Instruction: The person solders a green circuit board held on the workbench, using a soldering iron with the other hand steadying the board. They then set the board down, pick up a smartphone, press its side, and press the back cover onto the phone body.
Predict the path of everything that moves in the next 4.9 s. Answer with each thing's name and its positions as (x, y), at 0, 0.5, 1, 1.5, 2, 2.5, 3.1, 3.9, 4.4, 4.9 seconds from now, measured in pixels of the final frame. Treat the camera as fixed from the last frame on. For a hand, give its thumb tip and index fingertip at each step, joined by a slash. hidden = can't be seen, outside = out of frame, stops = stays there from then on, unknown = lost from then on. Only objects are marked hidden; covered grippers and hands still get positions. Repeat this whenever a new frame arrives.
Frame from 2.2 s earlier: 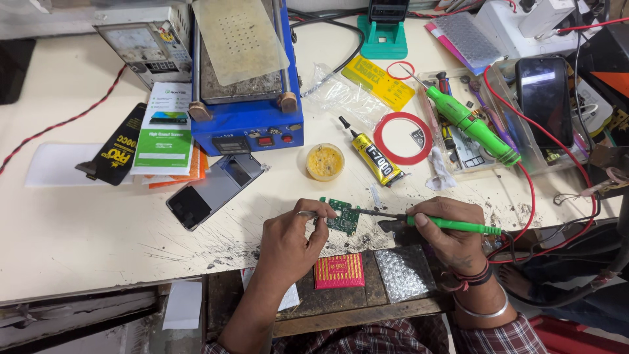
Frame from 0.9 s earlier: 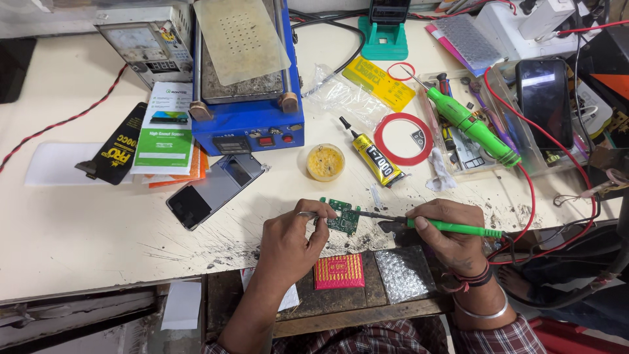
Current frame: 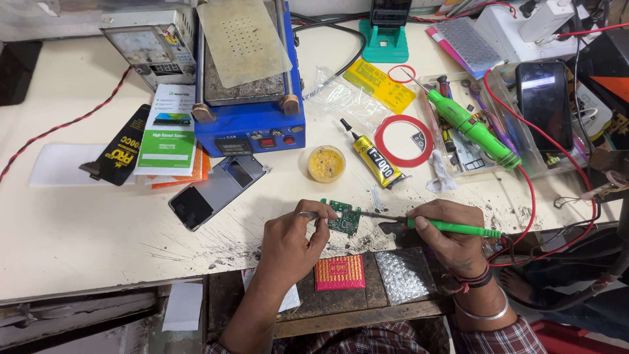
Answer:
right hand: (418, 217)/(414, 215) (420, 217)/(414, 214) (422, 217)/(417, 214) (423, 216)/(418, 213) (424, 216)/(420, 213) (424, 217)/(419, 213) (424, 217)/(419, 213) (432, 211)/(426, 208) (429, 214)/(424, 211) (422, 216)/(419, 213)

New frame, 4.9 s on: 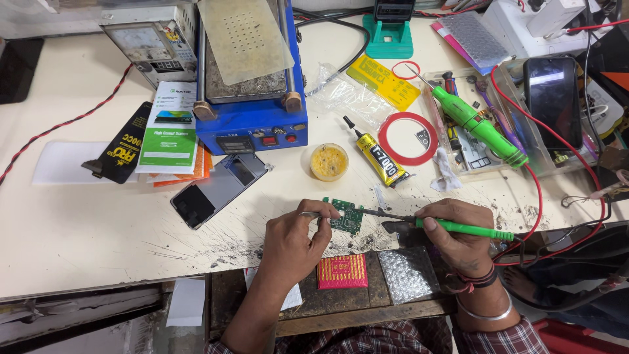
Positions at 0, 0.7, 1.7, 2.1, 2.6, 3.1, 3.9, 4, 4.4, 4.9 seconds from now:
green-handled soldering iron with black cord: (445, 225) (447, 224) (448, 226) (454, 227) (456, 230) stops
left hand: (326, 218)/(325, 211) (326, 217)/(326, 212) (327, 219)/(327, 212) (331, 222)/(326, 219) (329, 225)/(325, 226) (333, 225)/(328, 221) (330, 227)/(325, 226) stops
right hand: (426, 216)/(423, 213) (427, 216)/(423, 212) (429, 217)/(425, 214) (434, 218)/(429, 215) (436, 222)/(431, 218) stops

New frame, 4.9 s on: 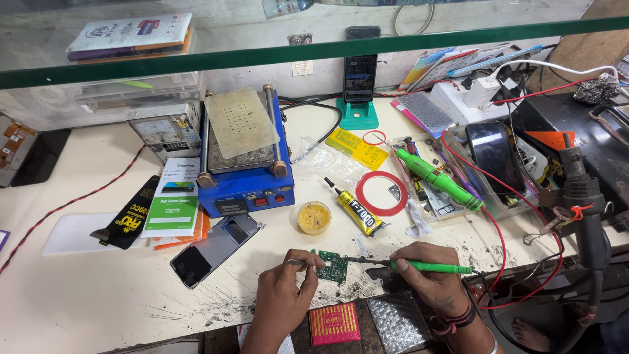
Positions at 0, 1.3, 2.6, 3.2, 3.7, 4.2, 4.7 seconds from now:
green-handled soldering iron with black cord: (416, 265) (410, 259) (403, 261) (407, 262) (409, 265) stops
left hand: (313, 269)/(308, 269) (310, 260)/(308, 257) (308, 260)/(305, 255) (310, 261)/(308, 257) (310, 265)/(307, 259) (311, 267)/(307, 262) (311, 266)/(309, 265)
right hand: (399, 260)/(396, 257) (394, 254)/(392, 252) (387, 255)/(385, 252) (391, 255)/(388, 255) (394, 259)/(389, 257) stops

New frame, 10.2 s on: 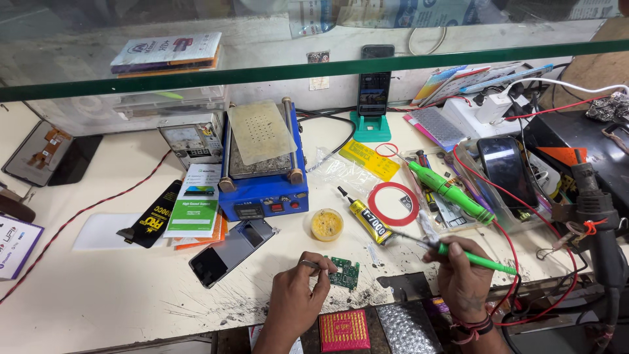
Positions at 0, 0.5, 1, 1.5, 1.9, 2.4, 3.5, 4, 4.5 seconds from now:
green-handled soldering iron with black cord: (462, 256) (452, 253) (447, 255) (445, 256) (444, 257) (443, 257) (436, 266) (435, 267) (443, 265)
right hand: (456, 247)/(446, 239) (441, 245)/(432, 239) (434, 249)/(426, 244) (432, 250)/(424, 245) (429, 251)/(422, 246) (427, 252)/(420, 247) (420, 259)/(414, 255) (420, 260)/(414, 257) (428, 259)/(421, 256)

